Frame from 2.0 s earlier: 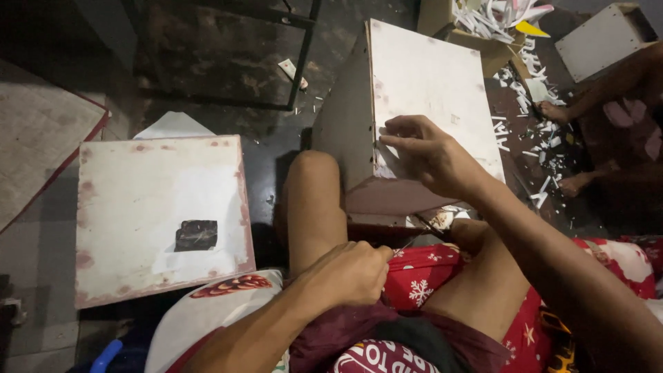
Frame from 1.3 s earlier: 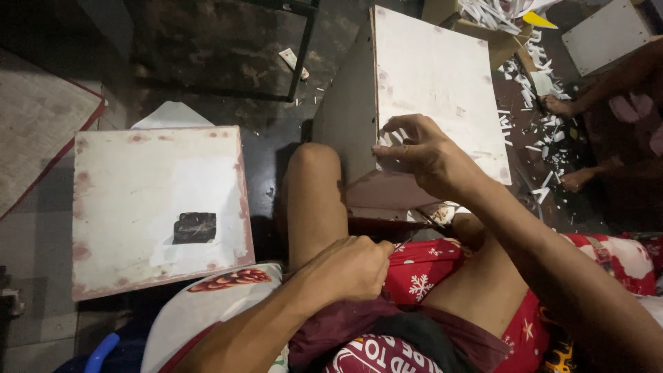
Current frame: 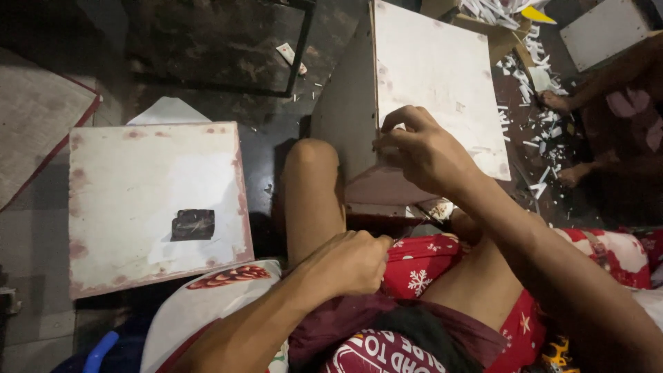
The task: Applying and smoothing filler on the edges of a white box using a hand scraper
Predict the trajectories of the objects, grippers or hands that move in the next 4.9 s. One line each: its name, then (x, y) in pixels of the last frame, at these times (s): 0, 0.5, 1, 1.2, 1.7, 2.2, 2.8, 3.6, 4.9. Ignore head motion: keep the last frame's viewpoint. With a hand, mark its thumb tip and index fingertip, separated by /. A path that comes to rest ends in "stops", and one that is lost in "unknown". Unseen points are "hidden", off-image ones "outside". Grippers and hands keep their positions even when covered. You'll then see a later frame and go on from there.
right hand: (382, 149)/(379, 151) (383, 157)/(382, 162) (388, 134)/(373, 148) (394, 140)/(377, 162) (404, 133)/(379, 154) (405, 142)/(369, 154) (405, 140)/(392, 161) (400, 139)/(379, 157) (384, 146)/(398, 141)

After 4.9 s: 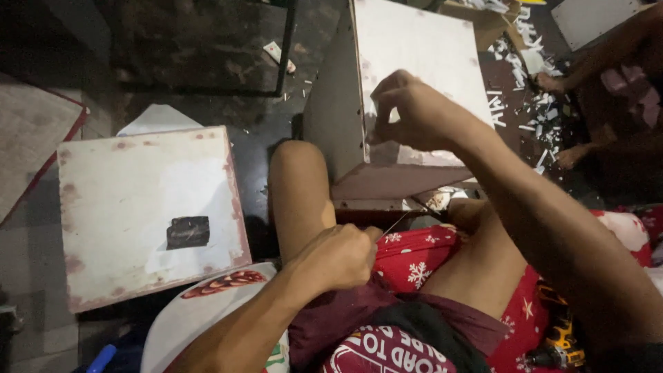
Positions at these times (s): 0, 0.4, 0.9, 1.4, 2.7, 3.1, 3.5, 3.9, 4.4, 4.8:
stained filler mixing plate: (392, 227) (394, 226) (396, 227) (395, 228) (383, 238) (381, 239) (391, 231) (386, 230) stops
left hand: (366, 251)/(367, 252) (373, 248)/(370, 255) (380, 249)/(374, 250) (373, 251)/(379, 239) (373, 248)/(367, 246) (368, 251)/(358, 249) (374, 249)/(383, 234) (368, 248)/(378, 233) stops
right hand: (371, 140)/(385, 135) (367, 139)/(365, 128) (387, 122)/(377, 136) (385, 168)/(384, 151) (368, 160)/(383, 147) (410, 174)/(419, 154) (491, 199)/(481, 210) (499, 171)/(499, 162) (492, 167)/(488, 164) (497, 171)/(493, 163)

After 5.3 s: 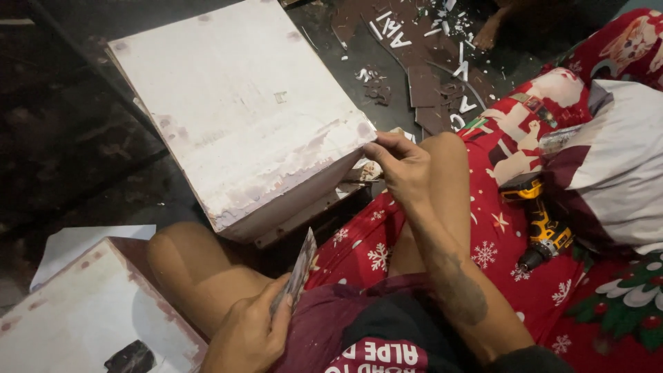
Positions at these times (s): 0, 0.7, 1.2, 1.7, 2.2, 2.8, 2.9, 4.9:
left hand: (288, 301)/(295, 274) (288, 300)/(295, 272) (288, 300)/(295, 273) (288, 298)/(296, 271) (295, 299)/(302, 278) (296, 303)/(296, 292) (296, 301)/(300, 290) unknown
right hand: (368, 146)/(374, 139) (382, 140)/(375, 136) (388, 148)/(378, 129) (384, 147)/(374, 137) (352, 150)/(321, 142) (234, 178)/(185, 181) (229, 183)/(191, 186) (401, 156)/(407, 140)

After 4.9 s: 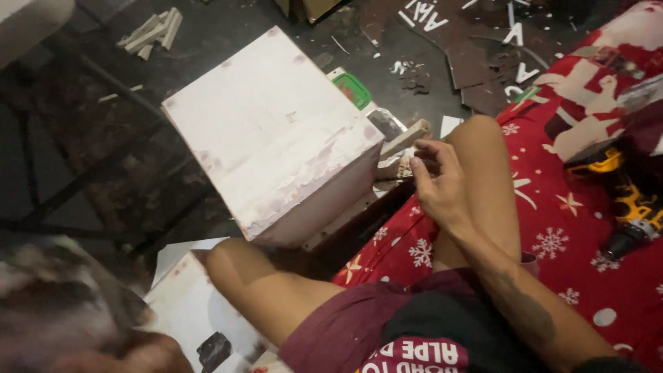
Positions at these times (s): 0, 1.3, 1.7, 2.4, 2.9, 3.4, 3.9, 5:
stained filler mixing plate: hidden (89, 196) (100, 197) (84, 204) (88, 203) (93, 200) (144, 138) (306, 50)
flat metal hand scraper: hidden (137, 155) (142, 159) (130, 161) (132, 161) (140, 161) hidden (291, 154)
right hand: (415, 158)/(419, 142) (293, 114)/(282, 110) (282, 117)/(287, 116) (284, 117)/(288, 108) (286, 91)/(300, 98) (278, 90)/(290, 91) (242, 138)/(229, 25) (329, 69)/(318, 46)

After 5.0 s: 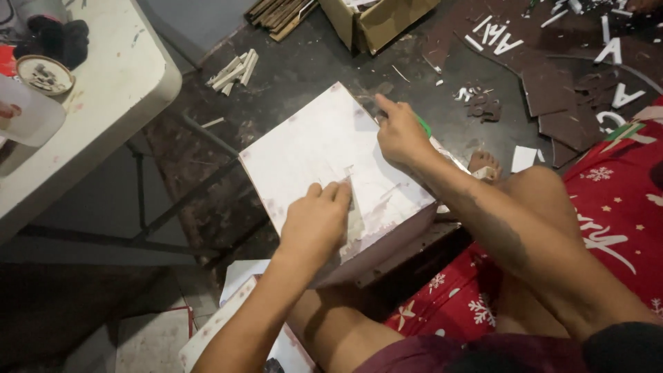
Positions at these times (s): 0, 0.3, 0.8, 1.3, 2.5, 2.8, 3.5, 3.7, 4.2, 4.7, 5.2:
stained filler mixing plate: (365, 102) (369, 99) (367, 101) (365, 94) (366, 97) (366, 100) (369, 98) (369, 100) (368, 99) (395, 86) (171, 287)
flat metal hand scraper: (345, 207) (346, 201) (346, 202) (342, 190) (320, 184) (318, 181) (321, 184) (325, 183) (323, 180) (203, 226) (160, 319)
left hand: (336, 211)/(343, 194) (340, 201)/(344, 191) (334, 204)/(342, 200) (332, 189)/(342, 179) (321, 173)/(314, 156) (322, 169)/(315, 151) (325, 170)/(317, 151) (330, 165)/(318, 147) (328, 164)/(316, 149) (201, 230)/(195, 221) (179, 316)/(173, 306)
right hand: (386, 119)/(376, 97) (381, 118)/(377, 100) (380, 117)/(376, 99) (383, 118)/(380, 96) (386, 117)/(381, 100) (385, 118)/(381, 100) (386, 119)/(383, 101) (384, 118)/(381, 99) (385, 119)/(382, 99) (401, 103)/(398, 77) (198, 287)/(213, 274)

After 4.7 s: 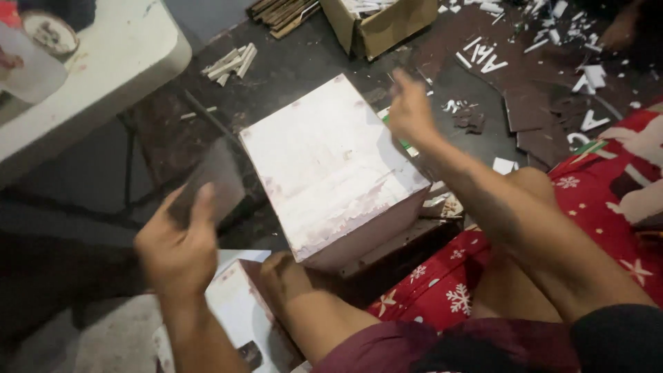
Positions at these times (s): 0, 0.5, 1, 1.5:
stained filler mixing plate: (395, 83) (173, 242) (94, 277) (97, 274)
flat metal hand scraper: (210, 186) (157, 276) hidden hidden
left hand: (208, 189)/(203, 181) (177, 273)/(169, 267) (100, 289)/(122, 355) (96, 287)/(121, 333)
right hand: (399, 99)/(398, 75) (204, 240)/(217, 232) (347, 142)/(346, 134) (335, 181)/(339, 160)

